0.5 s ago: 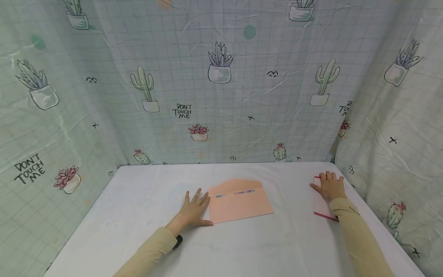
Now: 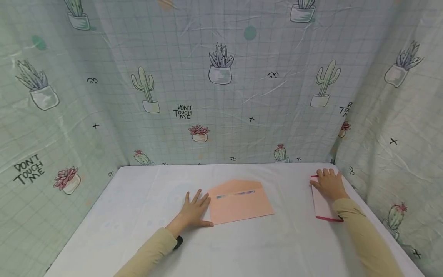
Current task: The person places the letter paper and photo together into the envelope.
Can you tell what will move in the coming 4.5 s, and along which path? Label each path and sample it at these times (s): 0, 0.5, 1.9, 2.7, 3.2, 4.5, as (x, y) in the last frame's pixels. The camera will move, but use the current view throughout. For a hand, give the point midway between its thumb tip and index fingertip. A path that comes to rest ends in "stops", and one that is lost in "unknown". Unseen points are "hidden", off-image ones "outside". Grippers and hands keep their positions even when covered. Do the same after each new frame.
pale pink letter paper with red edges: (324, 199) (324, 190) (279, 175) (268, 175) (268, 174) (259, 178)
right hand: (314, 179) (312, 165) (295, 159) (286, 165) (285, 161) (273, 164)

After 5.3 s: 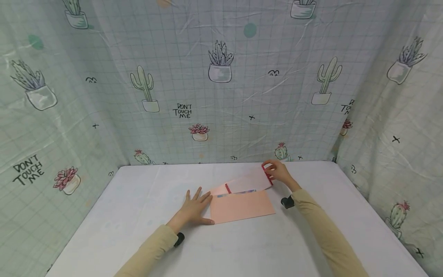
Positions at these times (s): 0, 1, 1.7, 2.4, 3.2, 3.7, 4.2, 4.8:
pale pink letter paper with red edges: (250, 182) (239, 185) (236, 186) (237, 190) (234, 192) (233, 192) stops
right hand: (262, 168) (252, 173) (250, 179) (253, 184) (243, 189) (240, 191) (237, 195) (238, 196)

